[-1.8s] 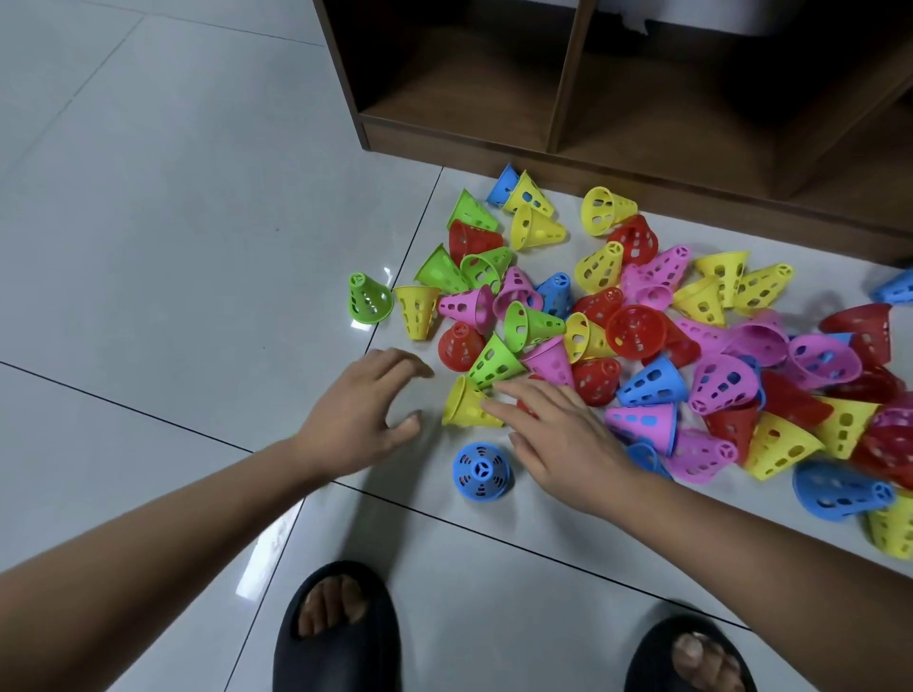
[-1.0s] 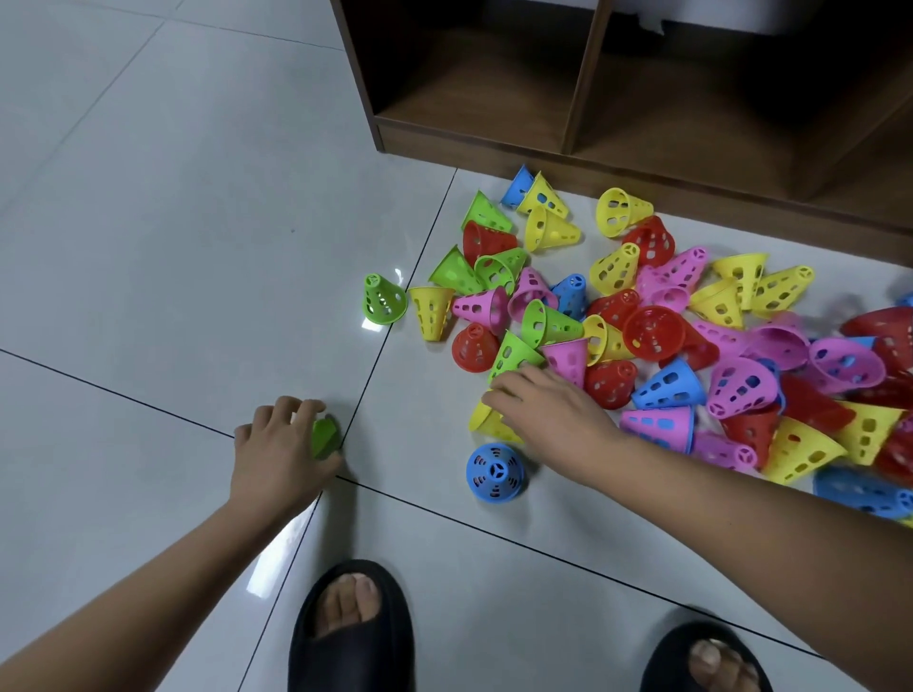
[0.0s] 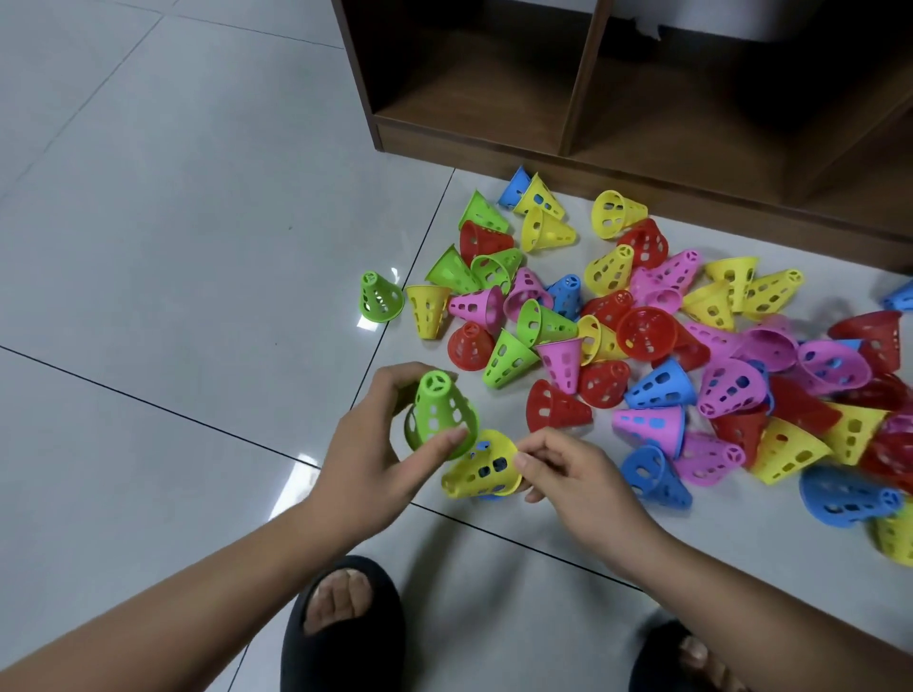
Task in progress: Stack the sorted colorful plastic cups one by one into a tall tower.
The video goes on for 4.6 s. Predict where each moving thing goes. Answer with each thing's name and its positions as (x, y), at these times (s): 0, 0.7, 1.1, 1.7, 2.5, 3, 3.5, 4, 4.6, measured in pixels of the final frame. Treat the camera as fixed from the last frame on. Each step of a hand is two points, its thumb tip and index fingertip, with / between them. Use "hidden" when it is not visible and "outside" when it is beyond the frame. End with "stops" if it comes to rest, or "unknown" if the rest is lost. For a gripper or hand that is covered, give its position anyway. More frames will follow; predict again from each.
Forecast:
green perforated cup: (441, 414) (494, 477) (493, 461) (493, 461) hidden hidden hidden hidden hidden
red perforated cup: (555, 408) (548, 407) (554, 425) (566, 443) (496, 458) hidden hidden hidden hidden
green perforated cup: (379, 297) (379, 297) (379, 297) (400, 304) (446, 399) (493, 472) (526, 482) (526, 482) hidden
blue perforated cup: (653, 475) (653, 475) (653, 475) (653, 475) (653, 475) (651, 473) (639, 494) (630, 495) (554, 477)
red perforated cup: (471, 345) (471, 345) (471, 345) (471, 345) (471, 345) (471, 345) (471, 345) (471, 352) (469, 405)
left hand: (458, 432)/(435, 384) (498, 493)/(501, 453) (504, 462)/(509, 412) (407, 319)/(405, 271) (456, 418)/(445, 368) (496, 487)/(505, 450) (485, 490)/(524, 441) (462, 372)/(477, 332) (478, 416)/(472, 378)
right hand: (519, 460)/(514, 464) (559, 447)/(546, 402) (555, 456)/(548, 408) (555, 464)/(564, 402) (507, 488)/(514, 441) (633, 493)/(645, 443) (606, 523)/(635, 437) (601, 519)/(628, 466) (544, 514)/(548, 457)

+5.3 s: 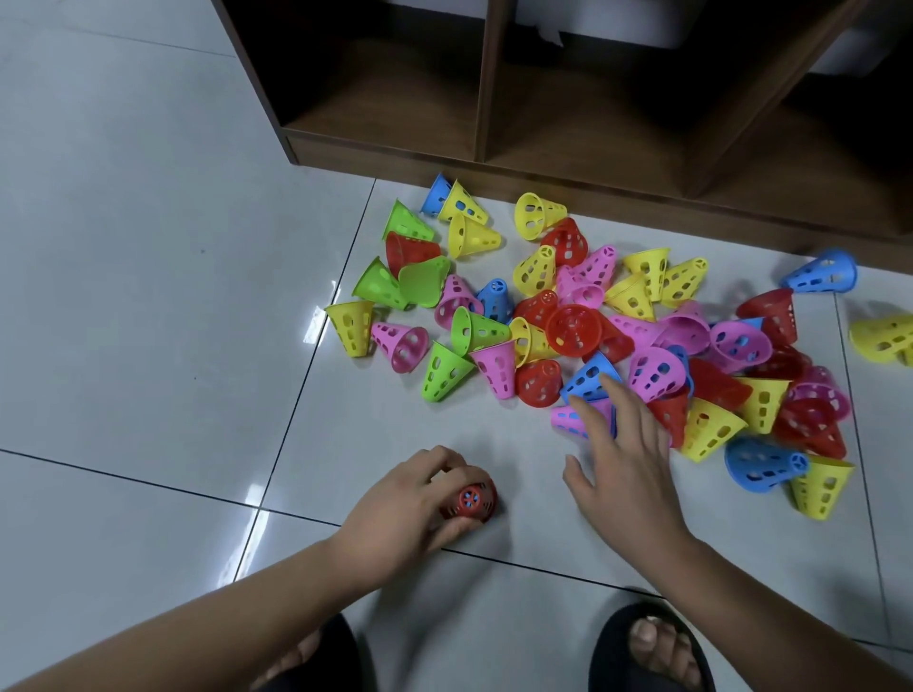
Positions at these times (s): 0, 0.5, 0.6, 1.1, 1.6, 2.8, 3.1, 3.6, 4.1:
red perforated cup: (469, 498) (460, 450) (460, 450) (460, 450) (460, 450) hidden hidden hidden hidden
pink cup with blue cup nested inside: (581, 418) (571, 451) (570, 460) (564, 471) (528, 436) hidden hidden hidden hidden
pink perforated cup: (401, 344) (401, 344) (401, 344) (411, 378) (398, 420) (472, 467) (465, 456) stops
blue perforated cup: (591, 378) (591, 378) (591, 378) (591, 378) (591, 378) (591, 378) (587, 383) (583, 408) (547, 432)
yellow perforated cup: (351, 327) (351, 327) (351, 327) (351, 327) (351, 327) (351, 327) (351, 327) (376, 325) (372, 354)
left hand: (477, 515)/(486, 474) (449, 465)/(458, 388) (424, 445)/(447, 361) (410, 399)/(417, 357) (405, 438)/(402, 381) (466, 487)/(480, 441) (473, 480)/(475, 418) (376, 354)/(373, 304) (386, 379)/(374, 336)
right hand: (577, 464)/(578, 407) (581, 485)/(579, 435) (586, 495)/(580, 440) (564, 499)/(576, 463) (513, 455)/(529, 424) (534, 449)/(525, 415) (576, 415)/(587, 361) (586, 436)/(588, 390) (532, 448)/(553, 426)

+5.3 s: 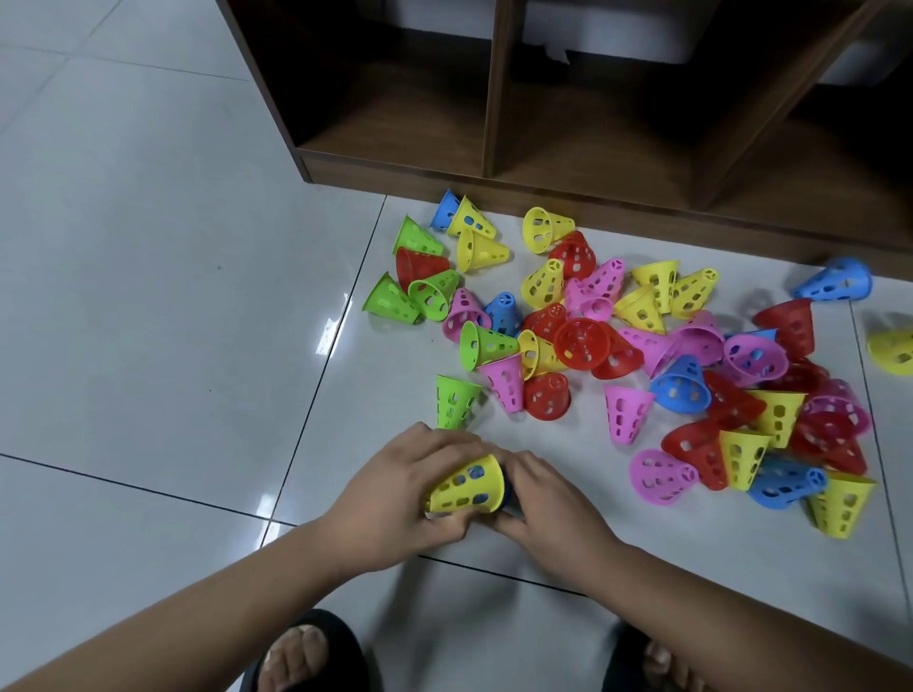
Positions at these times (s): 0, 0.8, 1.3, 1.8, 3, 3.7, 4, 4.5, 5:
red perforated cup: (546, 395) (546, 395) (539, 422) (542, 443) (506, 458) hidden hidden hidden hidden
green perforated cup: (456, 399) (456, 399) (456, 407) (416, 415) (478, 478) (485, 475) stops
green perforated cup: (389, 300) (389, 300) (389, 300) (389, 300) (389, 300) (389, 300) (405, 301) (393, 359) (451, 372)
pink perforated cup: (504, 381) (504, 381) (504, 381) (504, 381) (504, 381) (504, 381) (505, 383) (498, 419) (536, 419)
left hand: (470, 509)/(489, 447) (504, 514)/(510, 448) (448, 441)/(464, 400) (392, 437)/(414, 388) (492, 500)/(482, 445) (447, 404)/(442, 364) (387, 343)/(407, 289) (374, 380)/(391, 349) (466, 380)/(454, 350)
right hand: (472, 514)/(477, 452) (542, 441)/(530, 392) (547, 431)/(540, 396) (546, 460)/(548, 412) (489, 506)/(496, 456) (541, 417)/(527, 387) (547, 414)/(501, 381) (538, 427)/(491, 397) (561, 446)/(543, 410)

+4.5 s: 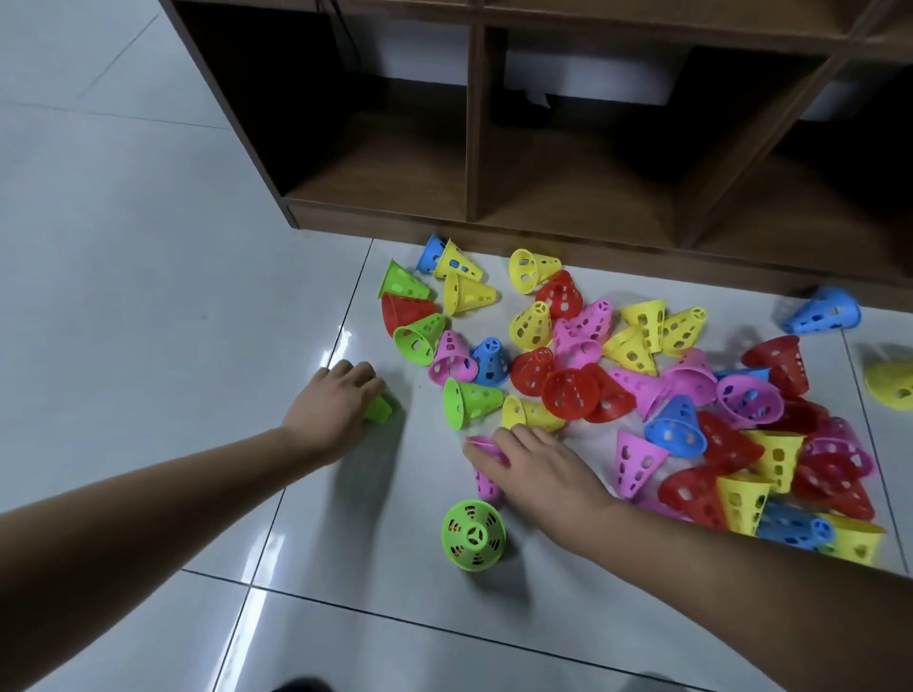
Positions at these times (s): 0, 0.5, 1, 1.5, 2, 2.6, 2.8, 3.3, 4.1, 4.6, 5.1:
green perforated cup: (378, 408) (430, 434) (475, 544) (457, 504) hidden hidden hidden hidden hidden hidden hidden
pink perforated cup: (486, 471) (526, 468) (534, 456) (491, 512) (488, 509) (488, 509) (488, 509) (488, 509) (488, 509) hidden hidden
red perforated cup: (571, 394) (571, 394) (571, 394) (571, 394) (571, 394) (548, 405) (542, 424) (554, 460) (511, 457) (485, 514) (510, 509)
pink perforated cup: (452, 360) (452, 360) (452, 360) (452, 360) (452, 360) (456, 350) (454, 362) (427, 417) (393, 427) (445, 406) (472, 501)
left hand: (360, 429)/(377, 397) (447, 441)/(436, 406) (486, 563)/(489, 509) (485, 533)/(488, 478) (442, 442)/(459, 389) (440, 407)/(446, 348) (451, 415)/(453, 361) (432, 475)/(444, 411) (404, 428)/(393, 377) (451, 456)/(430, 356) (472, 541)/(476, 453)
right hand: (528, 478)/(479, 447) (553, 498)/(533, 460) (514, 474)/(531, 438) (483, 532)/(490, 485) (537, 496)/(511, 445) (554, 433)/(552, 385) (541, 445)/(539, 409) (535, 482)/(542, 462) (495, 479)/(494, 419) (482, 535)/(486, 477) (507, 544)/(506, 482)

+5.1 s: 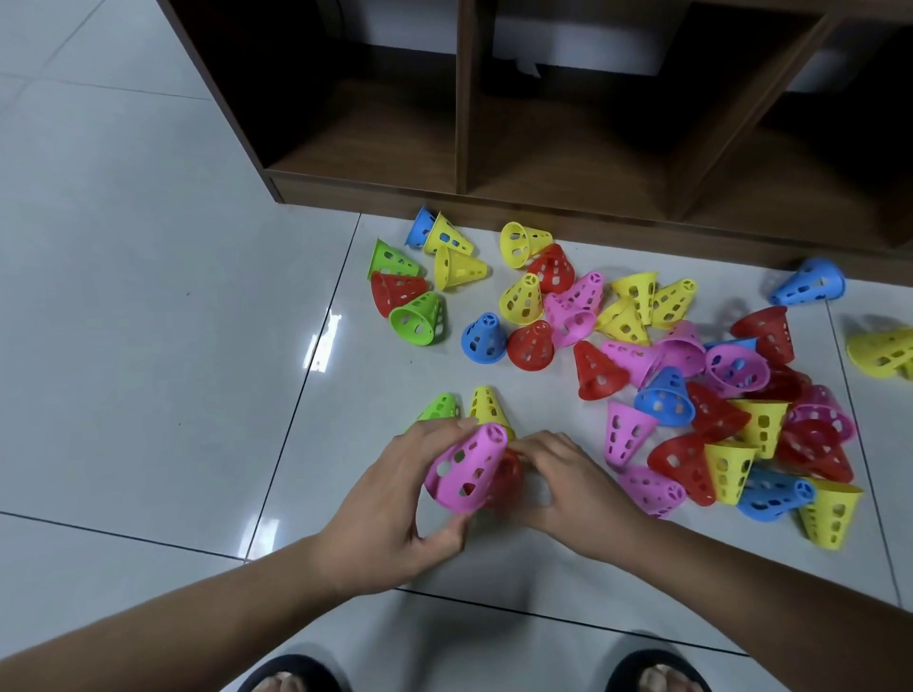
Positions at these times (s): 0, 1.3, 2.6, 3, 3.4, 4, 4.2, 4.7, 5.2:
pink perforated cup: (466, 468) (485, 486) (485, 486) hidden hidden hidden hidden hidden hidden
red perforated cup: (599, 371) (587, 405) (499, 439) (483, 486) hidden hidden hidden hidden hidden
green perforated cup: (439, 411) (410, 395) (422, 453) (450, 432) (489, 492) stops
pink perforated cup: (626, 431) (626, 431) (626, 431) (626, 431) (608, 455) (594, 474) (562, 444) (512, 455) (538, 460)
yellow perforated cup: (488, 408) (488, 408) (488, 408) (488, 408) (488, 408) (438, 416) (425, 423) (438, 361) (505, 434)
left hand: (467, 507)/(470, 420) (392, 436)/(412, 384) (448, 452)/(430, 415) (457, 423)/(447, 384) (501, 503)/(508, 464) (446, 442)/(434, 411) (419, 451)/(417, 407) (453, 380)/(433, 321) (495, 451)/(479, 372)
right hand: (501, 512)/(499, 452) (586, 426)/(600, 385) (493, 448)/(503, 403) (474, 505)/(477, 455) (542, 510)/(535, 446) (602, 462)/(585, 437) (577, 438)/(567, 417) (539, 435)/(523, 423) (538, 425)/(519, 424)

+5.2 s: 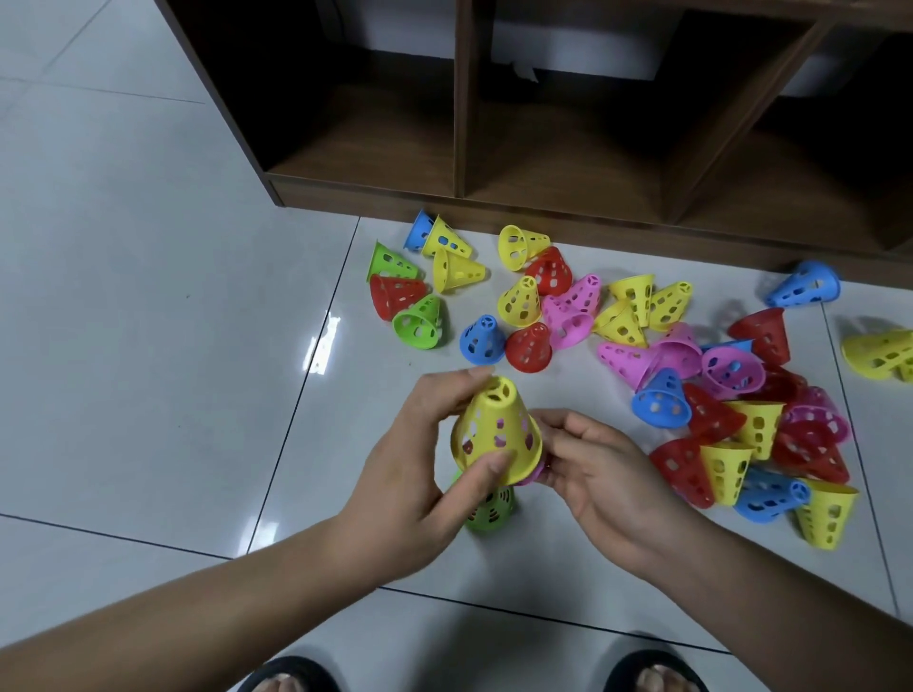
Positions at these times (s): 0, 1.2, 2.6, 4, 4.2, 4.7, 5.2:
stack of nested plastic cups with blue base: (488, 509) (502, 497) outside hidden outside outside hidden
yellow perforated cup: (496, 431) (499, 493) outside hidden outside outside hidden
red perforated cup: (395, 295) (395, 295) (395, 295) (395, 295) (400, 295) (394, 298) (374, 316)
pink perforated cup: (653, 504) (653, 504) (653, 504) (653, 504) (653, 504) (630, 499) (592, 437)
left hand: (493, 451)/(477, 374) (511, 529)/(502, 461) outside/(899, 663) (439, 377)/(446, 354) (416, 344)/(419, 309) (407, 302)/(403, 294) (414, 303)/(395, 288)
right hand: (535, 426)/(517, 425) (528, 485)/(508, 499) outside (702, 531)/(706, 480) (678, 533)/(690, 482) (631, 478)/(646, 458) (596, 441)/(607, 418)

